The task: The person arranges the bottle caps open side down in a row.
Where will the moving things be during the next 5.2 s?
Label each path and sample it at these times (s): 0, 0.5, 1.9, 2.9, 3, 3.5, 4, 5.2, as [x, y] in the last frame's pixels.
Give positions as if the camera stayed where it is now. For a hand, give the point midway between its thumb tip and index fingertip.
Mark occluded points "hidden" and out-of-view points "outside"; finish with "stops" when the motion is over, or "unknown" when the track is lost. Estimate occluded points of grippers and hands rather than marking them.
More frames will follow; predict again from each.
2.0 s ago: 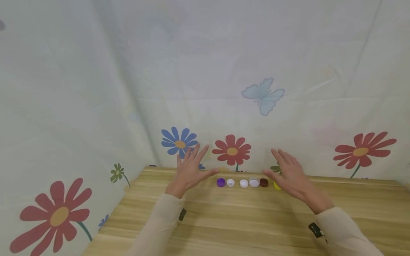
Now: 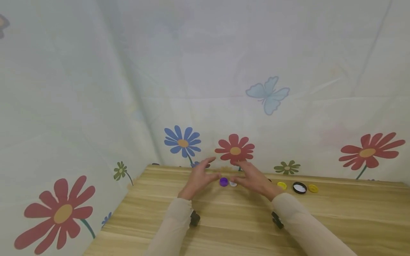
purple bottle cap: [224, 182] [224, 182] [223, 181] [222, 176] [221, 175] [219, 175] [219, 175] [216, 181]
left hand: [214, 165] [216, 167] [217, 179] [216, 174] [216, 174] [213, 174] [213, 174] [212, 180]
right hand: [227, 170] [225, 174] [220, 180] [219, 174] [218, 173] [216, 174] [216, 174] [214, 180]

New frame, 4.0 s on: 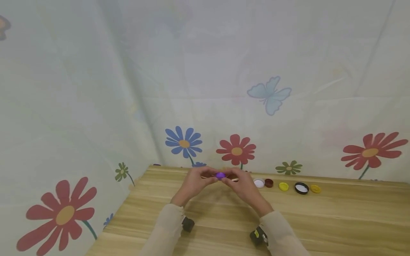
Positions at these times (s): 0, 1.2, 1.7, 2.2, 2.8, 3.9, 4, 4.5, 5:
purple bottle cap: [220, 176] [218, 181] [215, 186] [213, 191] [212, 194] stops
left hand: [215, 175] [214, 181] [212, 185] [209, 191] [207, 194] [206, 194] [206, 194] [209, 189] [214, 176]
right hand: [217, 175] [216, 181] [213, 186] [211, 191] [211, 194] [210, 194] [210, 194] [212, 191] [222, 178]

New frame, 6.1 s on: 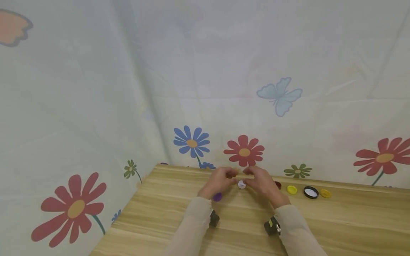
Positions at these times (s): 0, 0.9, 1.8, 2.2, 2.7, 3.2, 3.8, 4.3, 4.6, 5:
small white bottle cap with square mark: [242, 184] [242, 184] [240, 183] [238, 180] [238, 180] [235, 182] [234, 182] [233, 182] stops
left hand: [233, 176] [235, 183] [234, 182] [233, 178] [230, 178] [228, 181] stops
right hand: [239, 175] [239, 181] [236, 180] [234, 176] [234, 177] [232, 180] [232, 181] [232, 180] [232, 180] [230, 183]

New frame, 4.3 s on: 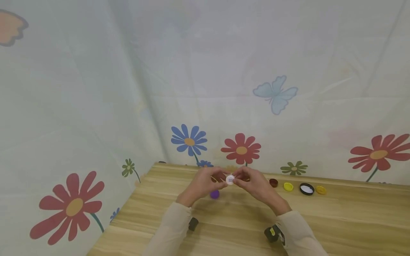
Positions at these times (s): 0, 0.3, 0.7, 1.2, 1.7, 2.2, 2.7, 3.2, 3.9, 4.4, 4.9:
small white bottle cap with square mark: [230, 180] [230, 180] [229, 182] [228, 184] [227, 186] [227, 188] [226, 190] [226, 192] [226, 194] [226, 195] [227, 197]
left hand: [224, 178] [225, 179] [225, 181] [224, 183] [224, 184] [223, 187] [223, 189] [222, 191] [221, 193] [220, 194] [227, 186]
right hand: [229, 177] [229, 178] [227, 181] [226, 184] [225, 184] [225, 187] [224, 189] [224, 192] [225, 193] [225, 194] [230, 187]

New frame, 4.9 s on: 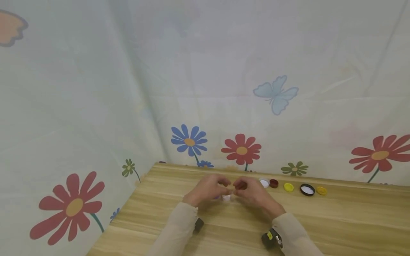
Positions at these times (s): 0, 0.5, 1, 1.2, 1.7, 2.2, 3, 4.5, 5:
left hand: [227, 187] [237, 178] [243, 178] [245, 179] [247, 179] [245, 181] [245, 179] [243, 177] [240, 177]
right hand: [230, 188] [244, 181] [252, 178] [251, 178] [249, 178] [249, 182] [246, 180] [246, 177] [244, 177]

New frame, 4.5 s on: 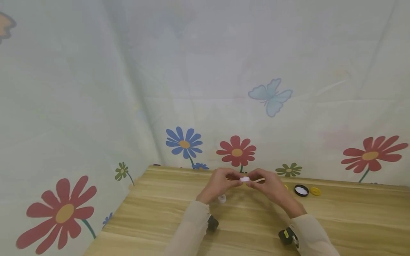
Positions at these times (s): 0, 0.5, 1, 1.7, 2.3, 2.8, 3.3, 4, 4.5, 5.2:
white bottle cap with reddish logo: [244, 179] [242, 181] [242, 182] [241, 188] [237, 192] [235, 195] [234, 197] stops
left hand: [239, 179] [235, 179] [237, 180] [236, 187] [233, 193] [231, 195] [230, 197] [231, 196] [236, 183] [248, 179]
right hand: [242, 178] [239, 179] [239, 180] [237, 188] [234, 193] [233, 196] [232, 197] [235, 195] [241, 183] [253, 178]

